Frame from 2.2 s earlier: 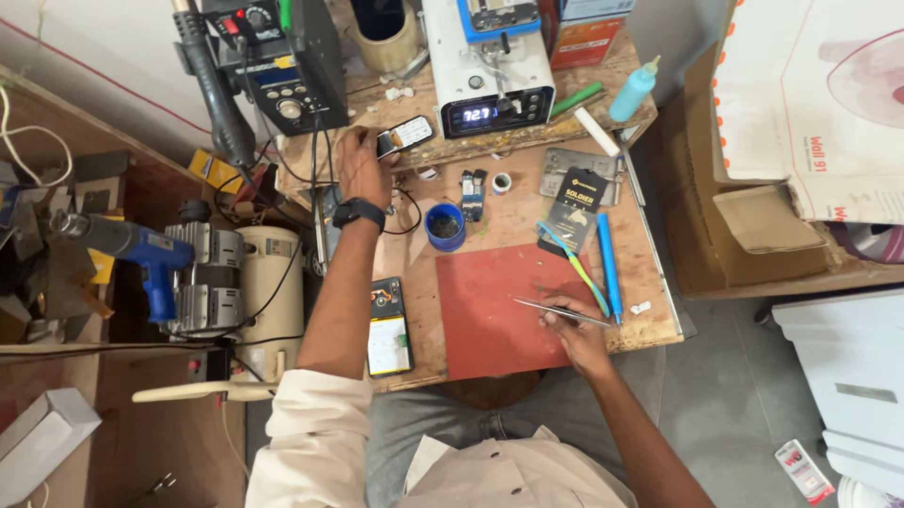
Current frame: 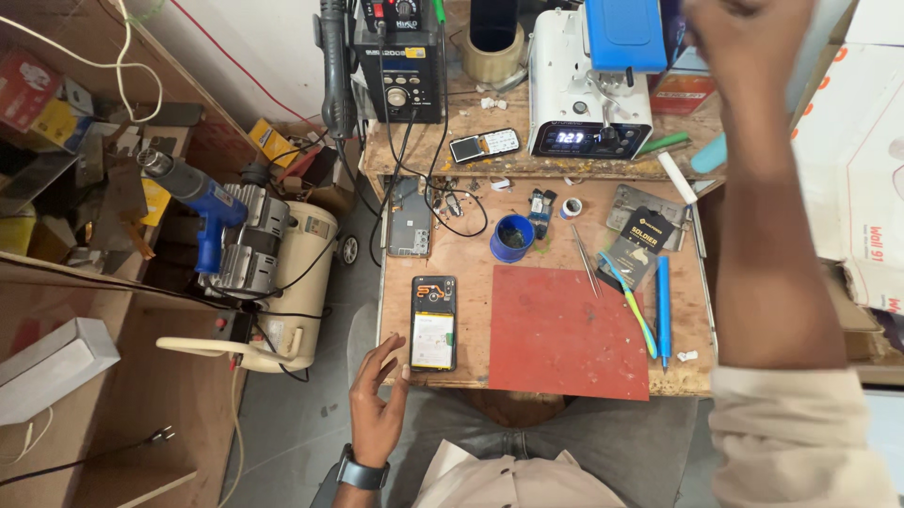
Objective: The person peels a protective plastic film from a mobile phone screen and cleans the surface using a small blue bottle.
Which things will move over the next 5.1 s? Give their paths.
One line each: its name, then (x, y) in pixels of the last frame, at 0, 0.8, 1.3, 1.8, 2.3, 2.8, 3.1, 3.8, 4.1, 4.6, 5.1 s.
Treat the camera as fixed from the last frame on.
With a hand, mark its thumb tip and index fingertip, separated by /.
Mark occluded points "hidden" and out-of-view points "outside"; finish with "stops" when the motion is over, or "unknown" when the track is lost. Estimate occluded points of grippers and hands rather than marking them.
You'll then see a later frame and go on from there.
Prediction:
black smartphone with open back: hidden (568, 332) (566, 337) (571, 352) (535, 400) (525, 399) (495, 383) (469, 390) (452, 393) (455, 390) (482, 397)
clear plastic film: hidden hidden (481, 255) (481, 255) (481, 255) (481, 255) (481, 255) (481, 255) (467, 249) (491, 246) (594, 329)
left hand: (406, 367)/(397, 333) (546, 343)/(531, 290) (548, 348)/(534, 293) (577, 394)/(546, 298) (518, 425)/(552, 335) (509, 427)/(525, 339) (489, 400)/(492, 332) (478, 400)/(457, 341) (463, 402)/(438, 342) (471, 396)/(442, 348) (441, 381)/(466, 351)

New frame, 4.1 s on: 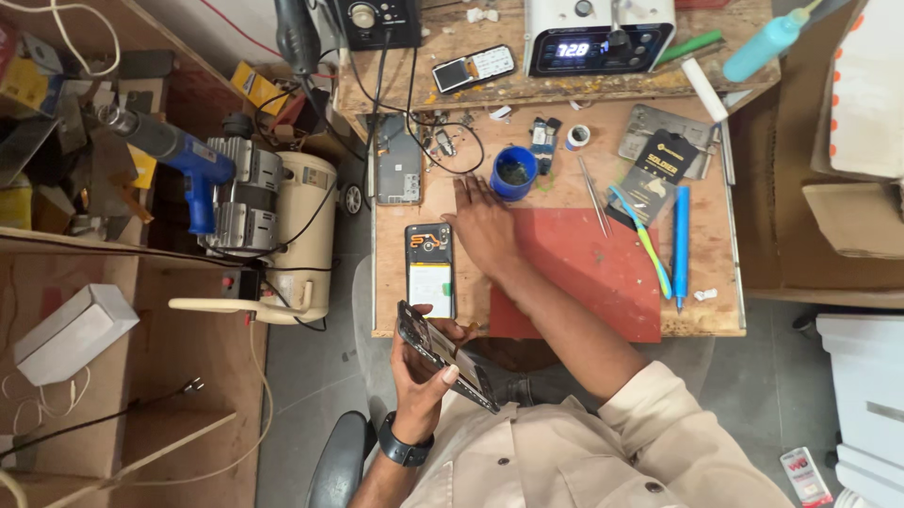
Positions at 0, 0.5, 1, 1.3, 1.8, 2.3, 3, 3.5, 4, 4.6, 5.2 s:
black smartphone with open back: (446, 357) (451, 353) (481, 359) (480, 353) (465, 359) (423, 365) (409, 363) (415, 371) (421, 372) (415, 372) (413, 372)
clear plastic film: (459, 202) (484, 197) (601, 281) (615, 296) (540, 279) (450, 230) stops
left hand: (457, 367)/(430, 304) (467, 359)/(436, 310) (435, 344)/(462, 311) (429, 338)/(467, 303) (383, 347)/(454, 316) (355, 363)/(410, 322) (353, 360)/(393, 321) (363, 364)/(400, 326) (368, 362)/(405, 329) (362, 366)/(397, 326) (350, 363)/(394, 326)
right hand: (447, 217)/(459, 178) (510, 202)/(510, 186) (598, 290)/(601, 273) (620, 300)/(621, 294) (552, 261)/(548, 254) (501, 83)/(497, 72) (482, 19)/(485, 10) (453, 28)/(462, 21) (460, 32)/(461, 16) (453, 17)/outside (451, 21)/outside

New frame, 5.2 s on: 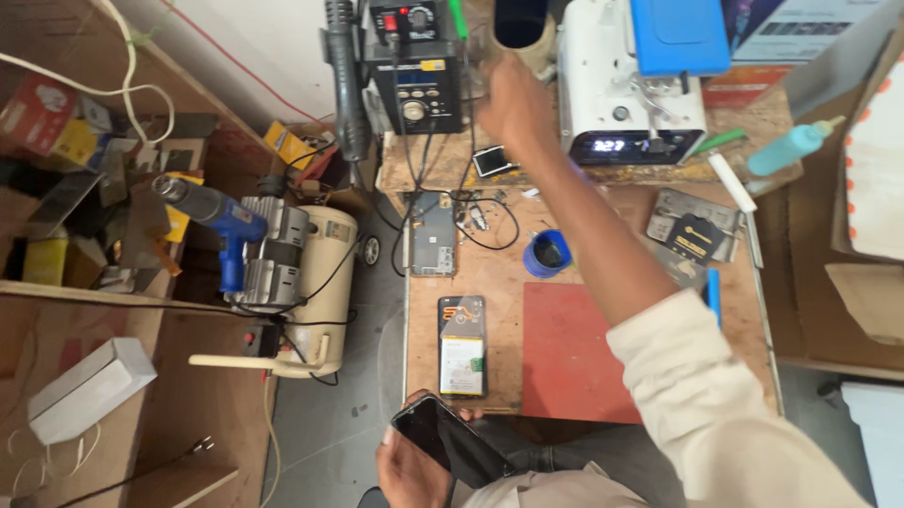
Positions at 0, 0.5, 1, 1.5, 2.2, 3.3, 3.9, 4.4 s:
black smartphone with open back: (449, 442) (498, 409) (579, 383) (593, 381) (591, 374) (553, 344) (560, 353) (559, 359)
clear plastic film: (679, 268) (679, 268) (678, 280) (765, 368) (708, 338) (617, 344) (625, 317) (603, 293)
left hand: (388, 429)/(431, 392) (464, 431)/(481, 360) (587, 432)/(559, 334) (574, 403)/(561, 332) (564, 379)/(573, 320) (506, 311)/(565, 304) (514, 328)/(571, 324) (517, 343)/(580, 335)
right hand: (495, 107)/(486, 76) (671, 306)/(672, 291) (700, 281)/(703, 268) (820, 357)/(821, 350) (741, 357)/(748, 330) (626, 358)/(632, 337) (645, 357)/(652, 342) (629, 351)/(633, 339)

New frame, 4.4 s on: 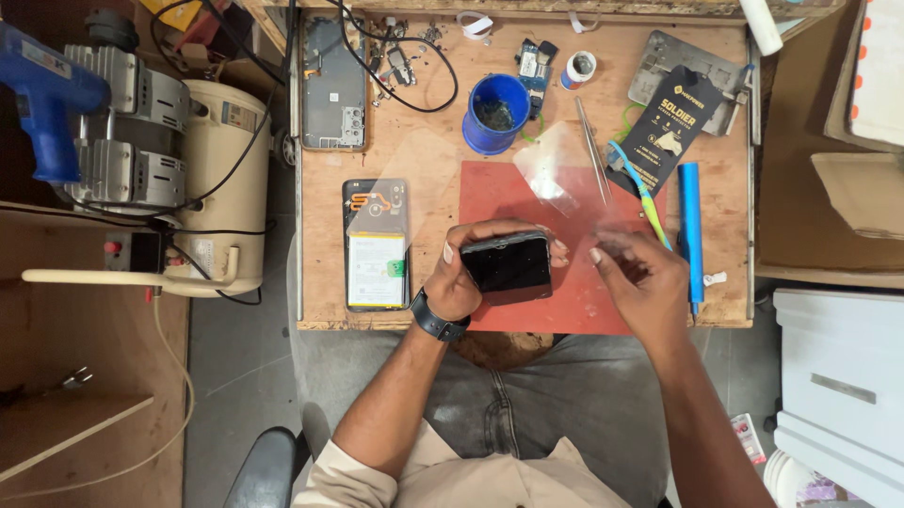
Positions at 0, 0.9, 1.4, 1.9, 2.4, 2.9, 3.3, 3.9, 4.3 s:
black smartphone with open back: (507, 265) (521, 271) (504, 265) (486, 261) (479, 267) stops
clear plastic film: (568, 181) (722, 218) (692, 345) (709, 244) (714, 296) (700, 314) (695, 313) (691, 321) (670, 322)
left hand: (446, 244)/(537, 232) (469, 279)/(551, 252) (426, 243)/(525, 225) (398, 227)/(478, 198) (387, 230)/(463, 210) stops
right hand: (597, 254)/(602, 239) (617, 260)/(624, 242) (620, 265)/(629, 257) (578, 292)/(581, 283) (577, 311)/(585, 302) (574, 313)/(581, 302) (575, 312)/(581, 302) (572, 312)/(579, 301) (569, 307)/(573, 298)

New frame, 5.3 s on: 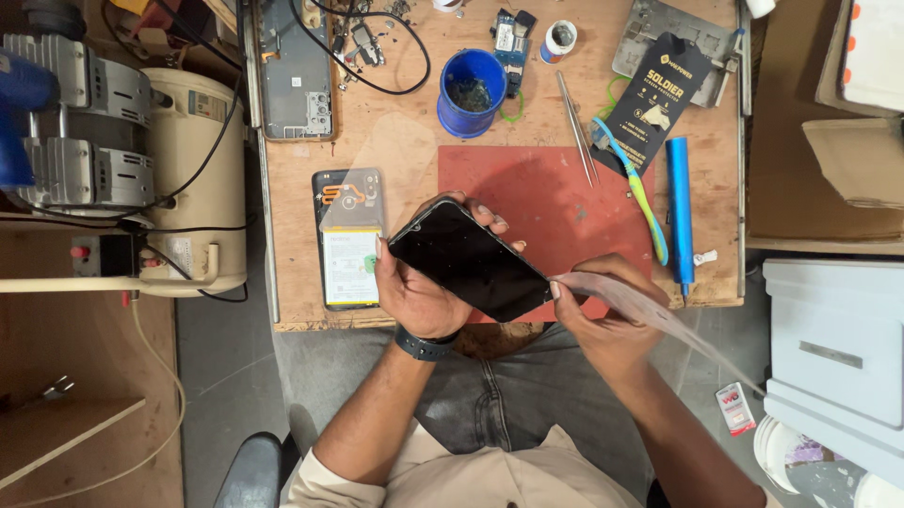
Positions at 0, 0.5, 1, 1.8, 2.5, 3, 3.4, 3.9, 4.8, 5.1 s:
black smartphone with open back: (470, 260) (486, 260) (499, 260) (497, 255) (497, 258) (524, 252) (548, 256) (536, 249) (513, 252) (516, 252)
clear plastic film: (653, 316) (655, 320) (693, 293) (609, 358) (660, 187) (704, 176) (700, 175) (695, 174) (588, 329) (575, 325)
left hand: (376, 242)/(459, 198) (395, 251)/(465, 211) (413, 250)/(478, 224) (400, 245)/(455, 209) (402, 247)/(452, 212) (444, 229)/(469, 208) (534, 259)/(525, 236) (551, 283)/(559, 253) (496, 241)/(485, 223) (455, 214)/(477, 223)
right hand: (557, 283)/(563, 276) (569, 269)/(577, 266) (575, 261)/(581, 260) (583, 268)/(589, 260) (586, 272)/(585, 263) (608, 260)/(605, 248) (611, 253)/(603, 244) (607, 258)/(603, 246) (586, 258)/(593, 248) (585, 259)/(592, 251)

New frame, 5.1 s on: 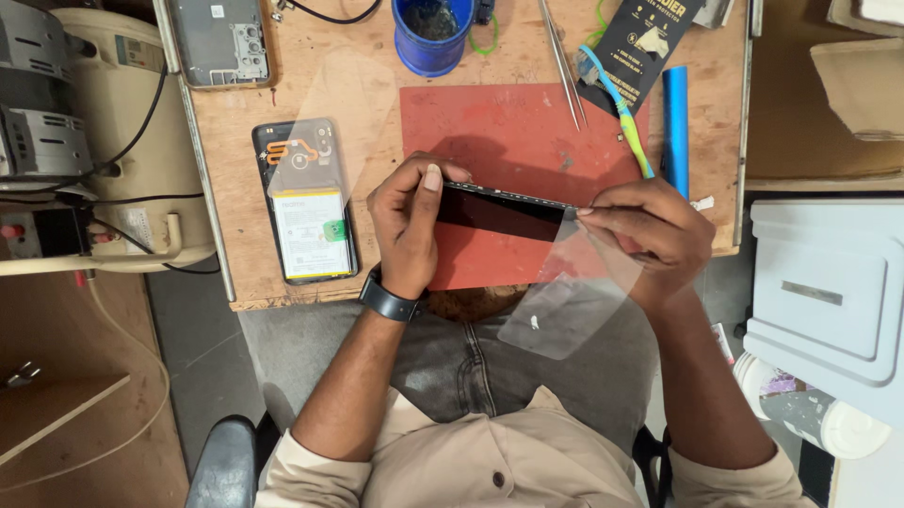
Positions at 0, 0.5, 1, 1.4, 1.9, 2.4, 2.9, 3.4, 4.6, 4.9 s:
clear plastic film: (569, 289) (570, 292) (570, 287) (558, 282) (544, 291) (539, 286) (542, 284) (527, 280) (510, 295) (525, 297)
left hand: (433, 168)/(459, 178) (428, 167)/(461, 184) (428, 169)/(461, 184) (433, 172)/(461, 191) (445, 179)/(465, 190) (451, 183)/(469, 180) (444, 179)/(467, 179) (443, 177)/(471, 181) (448, 185)/(471, 198) (447, 184)/(470, 197)
right hand: (580, 216)/(589, 208) (582, 223)/(591, 215) (580, 222)/(590, 215) (581, 218)/(587, 213) (572, 221)/(581, 212) (566, 221)/(573, 217) (573, 212)/(581, 218) (564, 212)/(565, 214) (542, 217)/(553, 222) (566, 222)/(571, 220)

